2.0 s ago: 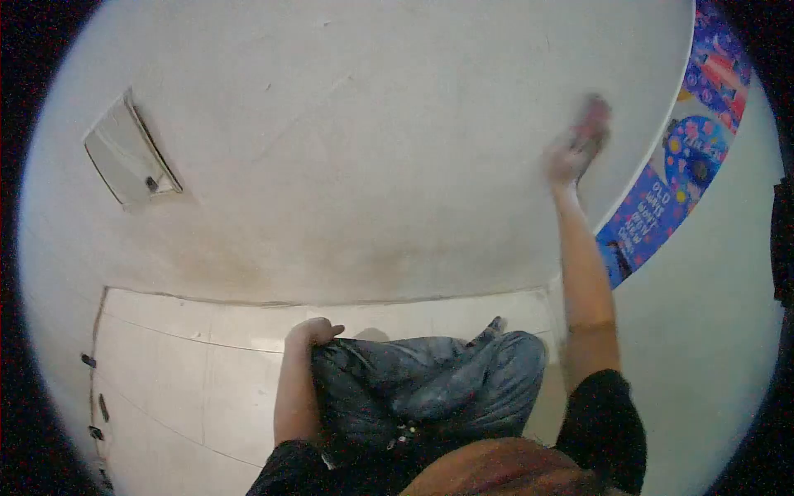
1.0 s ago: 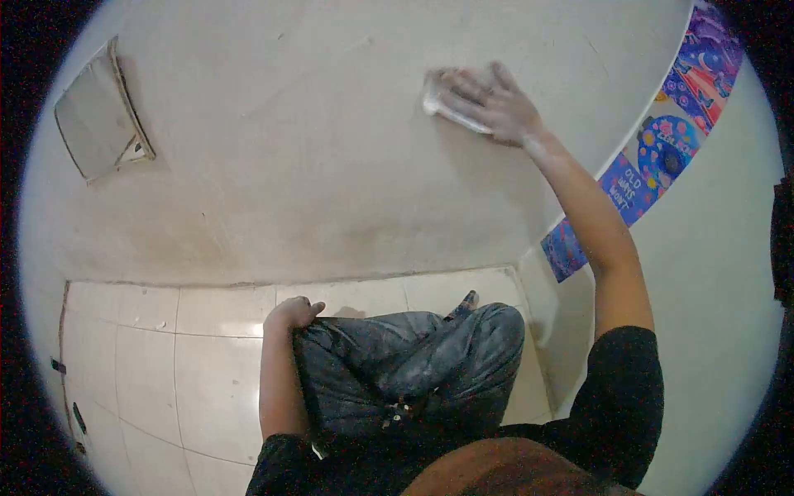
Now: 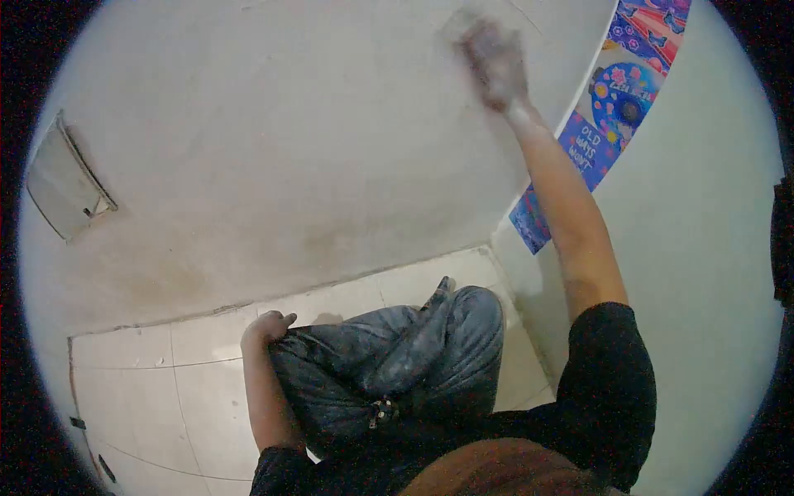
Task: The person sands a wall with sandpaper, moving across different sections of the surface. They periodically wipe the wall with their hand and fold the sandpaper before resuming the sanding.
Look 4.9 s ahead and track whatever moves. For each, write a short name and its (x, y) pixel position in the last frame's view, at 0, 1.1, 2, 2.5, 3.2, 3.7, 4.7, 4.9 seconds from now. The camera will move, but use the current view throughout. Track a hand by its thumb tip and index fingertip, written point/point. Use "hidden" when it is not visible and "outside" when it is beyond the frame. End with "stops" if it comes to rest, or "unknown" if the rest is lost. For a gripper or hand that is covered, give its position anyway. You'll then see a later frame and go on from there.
folded reddish-brown sandpaper: (470, 45) (514, 140) (494, 182) (495, 181) (542, 99) (491, 136) (511, 111) (505, 120)
right hand: (475, 62)/(468, 31) (477, 136)/(496, 125) (476, 180)/(491, 182) (477, 178)/(496, 182) (530, 101)/(556, 92) (475, 136)/(499, 116) (495, 108)/(523, 90) (539, 39)/(562, 22)

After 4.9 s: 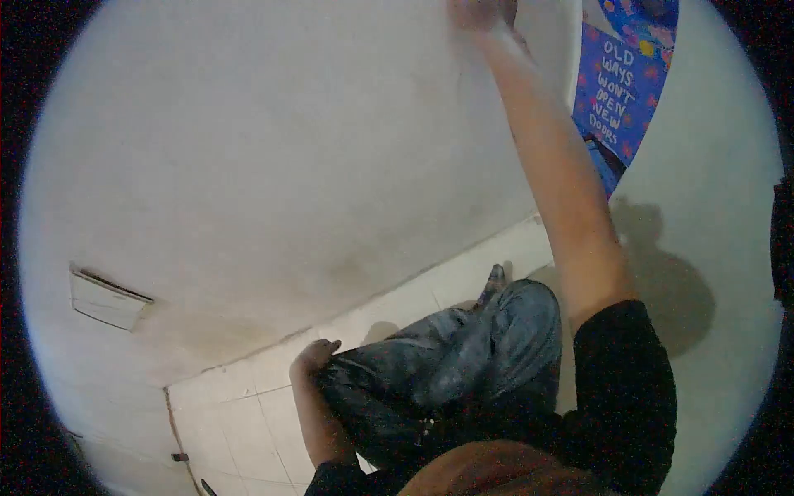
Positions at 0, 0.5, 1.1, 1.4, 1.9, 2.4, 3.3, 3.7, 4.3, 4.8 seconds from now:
folded reddish-brown sandpaper: (483, 74) (480, 108) (495, 144) (508, 138) outside outside outside outside hidden hidden
left hand: (338, 346)/(334, 347) (339, 344)/(333, 347) (340, 342)/(334, 349) (340, 344)/(333, 348) (329, 338)/(326, 343) (327, 338)/(324, 342) (293, 373)/(314, 365) (257, 317)/(268, 314) (366, 316)/(370, 310) (381, 317)/(382, 314)
right hand: outside (460, 113)/(482, 78) (479, 149)/(498, 124) (484, 144)/(509, 118) outside outside outside outside unknown

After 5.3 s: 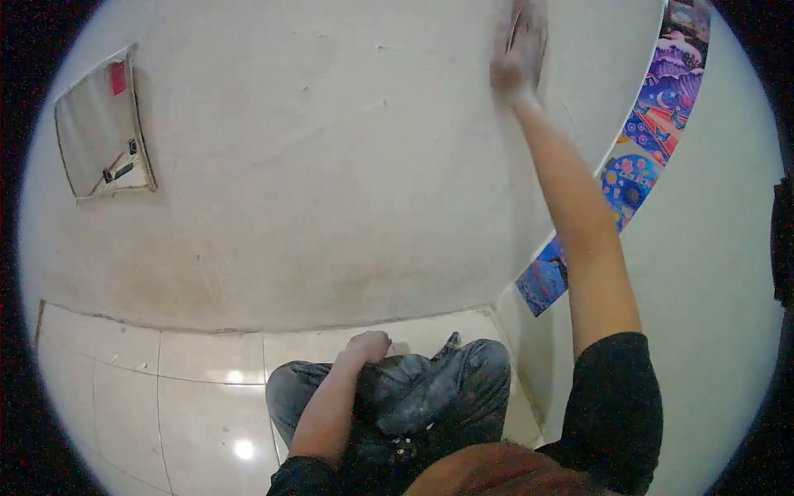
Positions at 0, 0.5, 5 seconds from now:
right hand: (497, 28)/(521, 1) outside unknown

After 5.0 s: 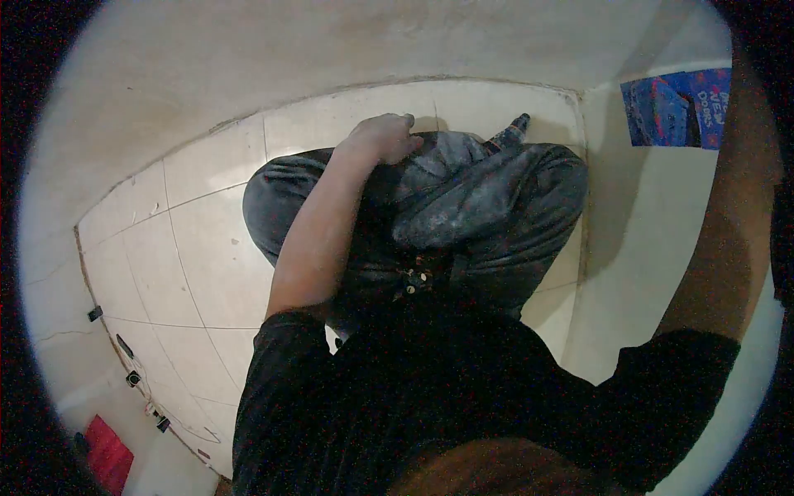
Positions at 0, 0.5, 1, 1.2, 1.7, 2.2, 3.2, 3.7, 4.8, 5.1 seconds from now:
folded reddish-brown sandpaper: hidden hidden hidden hidden hidden (441, 60) (408, 95) (394, 133) hidden hidden

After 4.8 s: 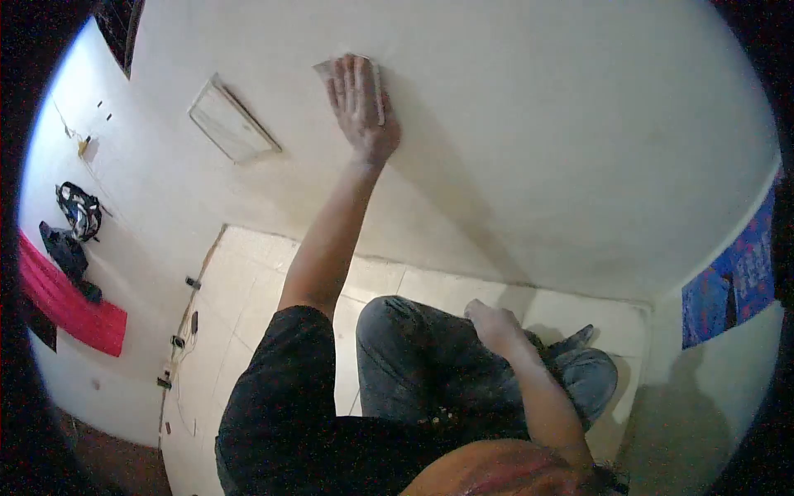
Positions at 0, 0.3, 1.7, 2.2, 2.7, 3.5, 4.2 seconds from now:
folded reddish-brown sandpaper: (351, 86) (380, 138) hidden hidden hidden outside outside
left hand: (382, 88)/(363, 60) (400, 141)/(389, 113) unknown

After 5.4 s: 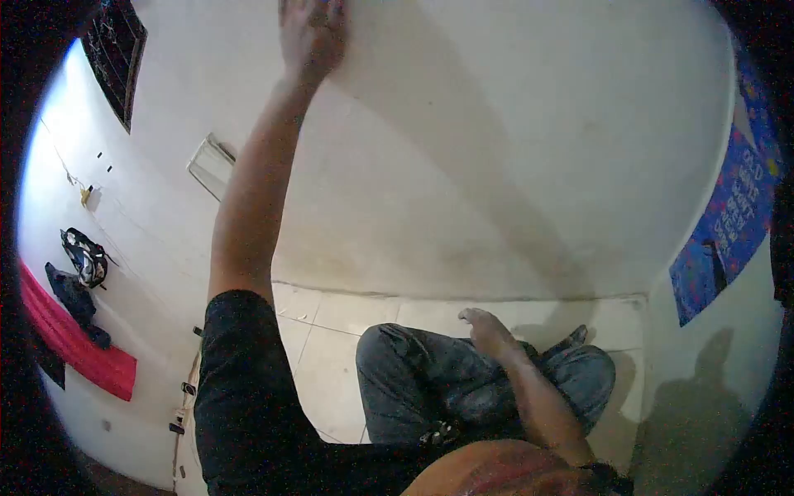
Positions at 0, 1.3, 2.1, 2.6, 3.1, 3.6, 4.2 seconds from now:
folded reddish-brown sandpaper: hidden hidden hidden hidden (503, 52) (537, 131) (529, 89)
left hand: outside outside outside outside (459, 59)/(532, 39) (510, 147)/(565, 147) (497, 115)/(549, 89)

